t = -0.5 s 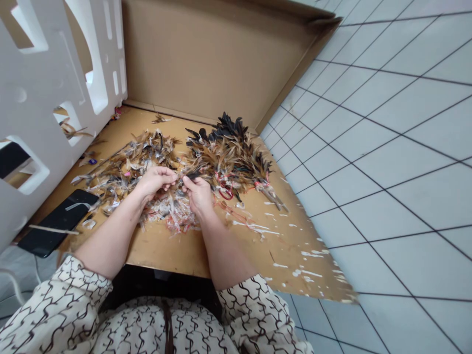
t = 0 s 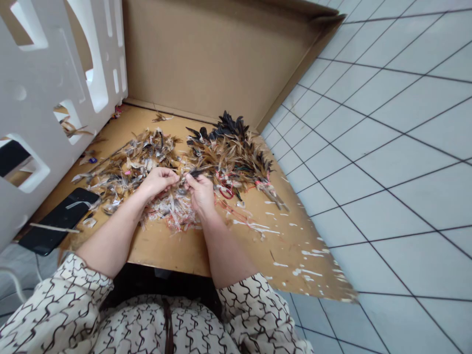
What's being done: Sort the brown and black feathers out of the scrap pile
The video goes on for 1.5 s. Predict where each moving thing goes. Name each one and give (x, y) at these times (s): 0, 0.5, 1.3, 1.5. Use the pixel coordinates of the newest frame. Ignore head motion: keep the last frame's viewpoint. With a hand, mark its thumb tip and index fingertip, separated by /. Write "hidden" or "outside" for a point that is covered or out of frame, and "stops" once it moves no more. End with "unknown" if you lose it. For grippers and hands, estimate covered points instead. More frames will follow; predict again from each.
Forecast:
left hand: (182, 179)/(177, 182) (173, 183)/(174, 186) (178, 171)/(177, 171) (185, 179)/(181, 177)

